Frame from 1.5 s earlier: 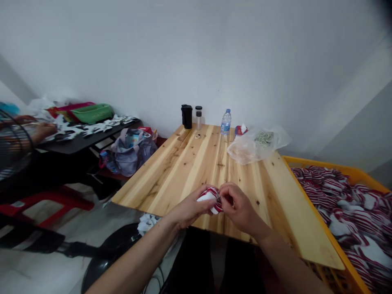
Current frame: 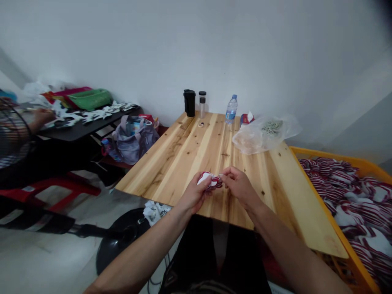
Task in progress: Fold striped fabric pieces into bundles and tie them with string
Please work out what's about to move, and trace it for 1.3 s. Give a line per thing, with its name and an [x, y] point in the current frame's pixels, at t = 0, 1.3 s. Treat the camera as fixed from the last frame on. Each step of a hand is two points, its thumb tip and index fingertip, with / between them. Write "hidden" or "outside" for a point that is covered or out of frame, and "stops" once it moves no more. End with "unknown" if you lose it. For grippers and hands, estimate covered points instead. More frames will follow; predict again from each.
red and white striped fabric bundle: [211, 181] [212, 192]
left hand: [212, 177]/[212, 177] [219, 199]/[218, 188]
right hand: [219, 176]/[222, 179] [225, 183]/[220, 181]

